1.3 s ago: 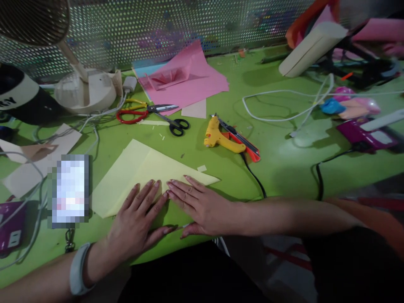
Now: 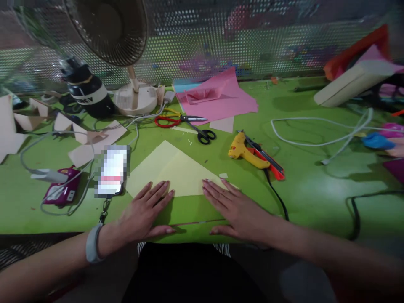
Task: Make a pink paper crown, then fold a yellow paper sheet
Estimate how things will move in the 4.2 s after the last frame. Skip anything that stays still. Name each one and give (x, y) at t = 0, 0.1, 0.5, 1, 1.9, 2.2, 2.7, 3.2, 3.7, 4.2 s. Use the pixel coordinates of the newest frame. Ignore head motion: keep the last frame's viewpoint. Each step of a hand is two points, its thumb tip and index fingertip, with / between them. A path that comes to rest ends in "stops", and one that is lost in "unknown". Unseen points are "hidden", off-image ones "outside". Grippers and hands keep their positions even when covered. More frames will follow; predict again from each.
yellow paper sheet: (175, 173) (174, 173) (172, 176) (168, 169) (173, 173) (178, 174) (184, 176) (180, 150) (180, 182) (183, 186)
left hand: (173, 231)/(176, 191) (166, 233)/(169, 192) (147, 237)/(148, 199) (184, 240)/(178, 190) (148, 234)/(150, 196) (159, 233)/(160, 194) (151, 175)/(141, 139) (141, 143)/(140, 141) (145, 211)/(155, 202) (142, 216)/(160, 207)
right hand: (209, 231)/(202, 189) (215, 230)/(210, 189) (229, 228)/(229, 193) (181, 226)/(175, 189) (220, 204)/(217, 177) (174, 161)/(173, 145) (175, 156)/(175, 149) (183, 143)/(180, 109) (200, 178)/(186, 174) (214, 207)/(196, 195)

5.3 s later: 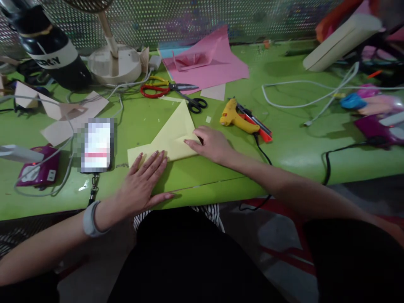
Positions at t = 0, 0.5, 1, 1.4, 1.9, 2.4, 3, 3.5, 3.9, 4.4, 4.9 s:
yellow paper sheet: (175, 139) (175, 137) (174, 139) (173, 139) (173, 140) (171, 138) (172, 137) (173, 135) (174, 137) (175, 132) (175, 130)
left hand: (171, 194)/(172, 157) (171, 196)/(171, 157) (152, 185)/(146, 150) (162, 199)/(159, 160) (172, 214)/(169, 170) (170, 217)/(171, 171) (172, 215)/(171, 168) (168, 213)/(172, 165) (149, 214)/(144, 165) (167, 161)/(160, 166) (171, 163)/(163, 164)
right hand: (184, 141)/(195, 145) (192, 162)/(181, 141) (188, 191)/(175, 157) (188, 190)/(175, 158) unknown

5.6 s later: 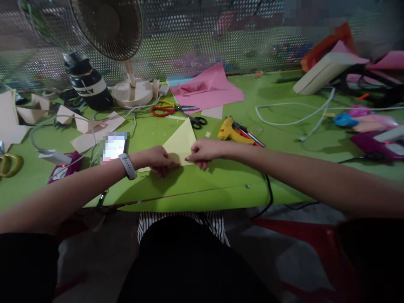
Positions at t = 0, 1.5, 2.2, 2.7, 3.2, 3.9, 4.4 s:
red and black utility knife: (249, 134) (248, 133) (230, 141) (220, 158) (215, 158) (218, 164) (215, 165)
left hand: (182, 169)/(169, 172) (176, 165)/(171, 146) (172, 160)/(172, 150) (169, 158)/(169, 150) (173, 168)/(182, 154) unknown
right hand: (183, 164)/(198, 162) (251, 140)/(248, 134) (231, 147)/(241, 147) (220, 166)/(228, 158) (222, 161)/(218, 150) (224, 167)/(218, 157) (217, 170)/(213, 159)

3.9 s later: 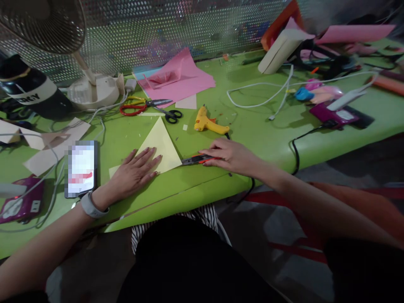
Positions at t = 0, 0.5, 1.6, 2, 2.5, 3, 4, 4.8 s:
red and black utility knife: (199, 159) (196, 161) (190, 160) (182, 163) (178, 169) (172, 174) (158, 179) (140, 202)
right hand: (204, 162)/(198, 153) (199, 166)/(193, 155) (197, 163)/(192, 153) (188, 167)/(182, 158) (185, 173)/(178, 164) (182, 176)/(175, 167) (170, 182)/(166, 172) (160, 197)/(154, 189)

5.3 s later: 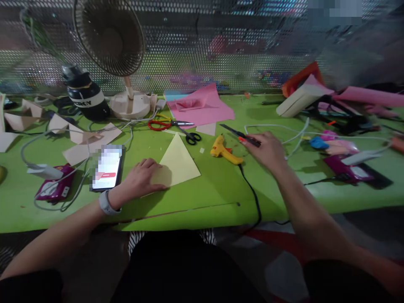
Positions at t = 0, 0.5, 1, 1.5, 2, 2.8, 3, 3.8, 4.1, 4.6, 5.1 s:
yellow paper sheet: (177, 163) (178, 162) (170, 168) (177, 164) (176, 165) (171, 167) (170, 167) (166, 163) (163, 161) stops
yellow paper strip: hidden hidden (160, 157) (155, 136) stops
left hand: (167, 189)/(162, 168) (166, 182)/(164, 177) (151, 165)/(149, 142) (168, 195)/(172, 169) (168, 202)/(171, 169) (170, 189)/(165, 160) (161, 172)/(161, 162) unknown
right hand: (241, 141)/(244, 138) (198, 157)/(195, 147) (174, 158)/(168, 146) (162, 128)/(161, 126) (179, 145)/(178, 140) (180, 162)/(170, 147) (184, 164)/(170, 147) (175, 164)/(180, 164) (170, 186)/(162, 162) (169, 194)/(164, 166) (169, 180)/(163, 154)

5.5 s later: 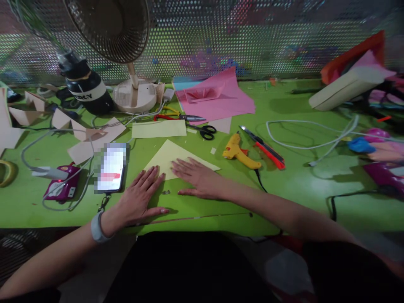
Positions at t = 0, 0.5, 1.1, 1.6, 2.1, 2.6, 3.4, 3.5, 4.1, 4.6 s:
left hand: (166, 211)/(167, 174) (176, 213)/(176, 175) (174, 212)/(175, 176) (167, 184)/(169, 175) (165, 178)/(167, 177) (164, 173)/(160, 175) (181, 195)/(181, 170) (189, 206)/(182, 170) (186, 204)/(181, 169) (186, 204)/(181, 168)
right hand: (182, 188)/(172, 164) (174, 185)/(170, 160) (188, 174)/(185, 160) (199, 172)/(187, 174) (187, 177)/(186, 174) (180, 171)/(182, 172) (182, 171)/(184, 172) (181, 171)/(184, 173) (182, 171)/(185, 172) (196, 168)/(201, 169)

